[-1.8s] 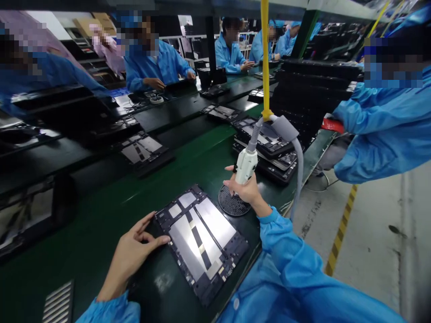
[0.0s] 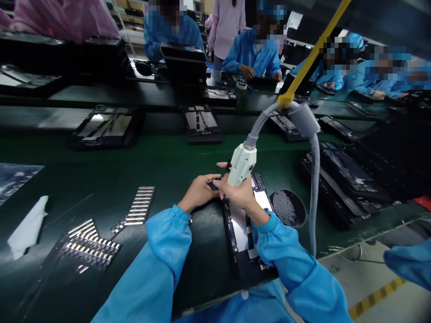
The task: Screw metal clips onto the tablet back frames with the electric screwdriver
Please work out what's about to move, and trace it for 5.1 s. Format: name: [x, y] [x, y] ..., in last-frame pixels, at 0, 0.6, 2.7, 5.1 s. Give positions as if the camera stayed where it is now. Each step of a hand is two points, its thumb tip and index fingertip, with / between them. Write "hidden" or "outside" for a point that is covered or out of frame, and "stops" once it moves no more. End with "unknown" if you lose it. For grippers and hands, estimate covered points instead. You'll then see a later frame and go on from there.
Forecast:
white electric screwdriver: [242, 165] [240, 172] [293, 166] hidden
black and silver tablet back frame: [201, 122] [201, 122] hidden [250, 221]
short strip of metal clips: hidden [188, 220] hidden [185, 239]
left hand: [224, 193]/[225, 179] [209, 186]/[213, 179] unknown
right hand: [213, 182]/[219, 187] [212, 187]/[218, 189] [280, 177]/[280, 171] unknown

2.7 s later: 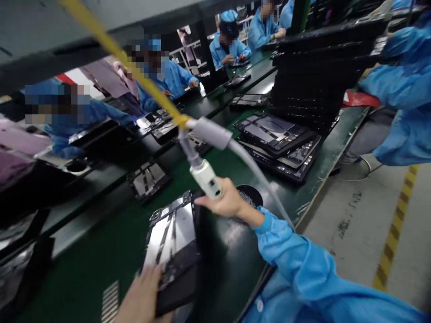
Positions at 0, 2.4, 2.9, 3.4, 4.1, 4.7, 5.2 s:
white electric screwdriver: [206, 179] hidden hidden [187, 221] [157, 214] [156, 221] [152, 230]
short strip of metal clips: hidden [171, 293] [155, 310] [161, 294] stops

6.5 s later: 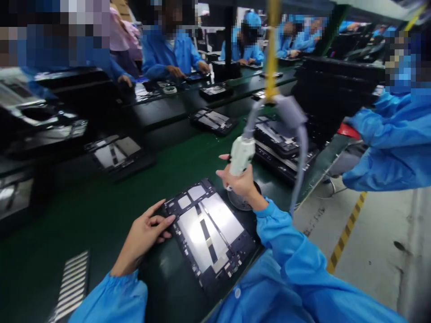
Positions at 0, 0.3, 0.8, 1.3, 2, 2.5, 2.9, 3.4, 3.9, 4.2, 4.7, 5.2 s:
white electric screwdriver: [241, 156] [192, 166] [166, 183] [162, 188] [164, 193] [204, 179] [189, 190] [187, 192] [202, 177] [262, 154] [257, 164] [249, 167]
black and silver tablet back frame: [209, 233] [210, 240] [210, 240] [210, 240] [210, 240] [152, 178] [116, 158] stops
black and silver tablet back frame: [116, 153] [116, 153] [116, 153] [116, 153] [116, 153] [116, 153] [40, 165] [46, 172] [142, 213] [188, 221] [201, 221] [206, 226]
left hand: [178, 214]/[166, 200] [173, 220]/[169, 212] [176, 230]/[177, 234] [185, 243]/[175, 239] [203, 277]/[202, 275] [171, 204]/[173, 196] [84, 196]/[87, 179] [27, 199]/[16, 192] [105, 273]/[100, 237] [201, 282]/[196, 249] [237, 239]/[236, 223] [167, 178]/[166, 177]
right hand: [218, 172]/[222, 160] [157, 200]/[161, 178] [131, 222]/[140, 195] [135, 222]/[139, 201] [139, 226]/[141, 213] [178, 207]/[184, 184] [174, 211]/[177, 205] [178, 209]/[178, 204] [182, 198]/[192, 179] [237, 170]/[239, 162] [236, 178]/[239, 175] [232, 182]/[233, 173]

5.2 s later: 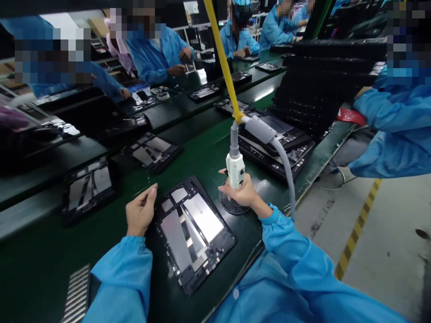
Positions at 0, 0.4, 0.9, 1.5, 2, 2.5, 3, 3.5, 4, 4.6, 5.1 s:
white electric screwdriver: [236, 170] [237, 173] [246, 169] [169, 187] [167, 193] [151, 192] [147, 193] [145, 198] [134, 211] [231, 167] [229, 168]
left hand: [157, 189]/[158, 187] [162, 179]/[166, 190] [131, 289]/[125, 285] [131, 286]/[131, 291] [131, 271]/[135, 272] [166, 227]/[169, 229] [169, 230]/[168, 232] [168, 231]/[166, 231] unknown
right hand: [218, 188]/[220, 178] [219, 191]/[221, 181] [215, 192]/[224, 195] [140, 226]/[144, 201] [146, 223]/[147, 200] [123, 229]/[126, 210] [122, 230]/[123, 208] [122, 235]/[132, 229] [117, 241]/[130, 223] [209, 184]/[214, 174] [209, 185]/[213, 175]

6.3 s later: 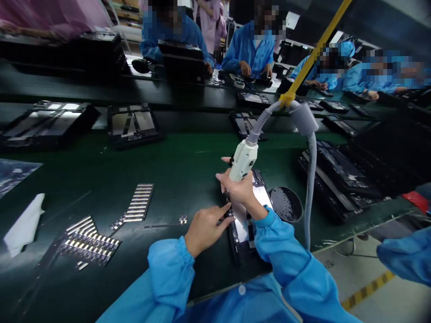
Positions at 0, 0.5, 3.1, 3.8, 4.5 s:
white electric screwdriver: [243, 161] [238, 165] [312, 172] [306, 173] [300, 179]
black and silver tablet back frame: [249, 218] [248, 215] [127, 124] stops
black and silver tablet back frame: [133, 124] [133, 124] hidden [237, 216] [238, 217]
left hand: [232, 217]/[230, 206] [258, 265]/[260, 252] unknown
right hand: [217, 175]/[220, 162] [217, 176]/[222, 171] [289, 174]/[292, 168] [286, 176]/[288, 170] [259, 187]/[266, 168]

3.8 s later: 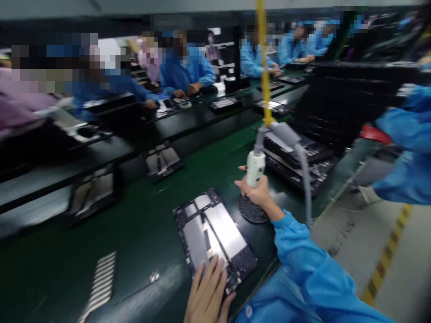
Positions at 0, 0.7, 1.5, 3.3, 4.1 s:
white electric screwdriver: [255, 168] [226, 191] [187, 212] [165, 212] [256, 163]
left hand: [227, 287]/[231, 273] [159, 279]/[154, 276] [158, 273]/[156, 281] unknown
right hand: [238, 180]/[241, 172] [189, 218]/[196, 193] [145, 250]/[155, 215] [146, 241]/[155, 224] [235, 176]/[239, 165]

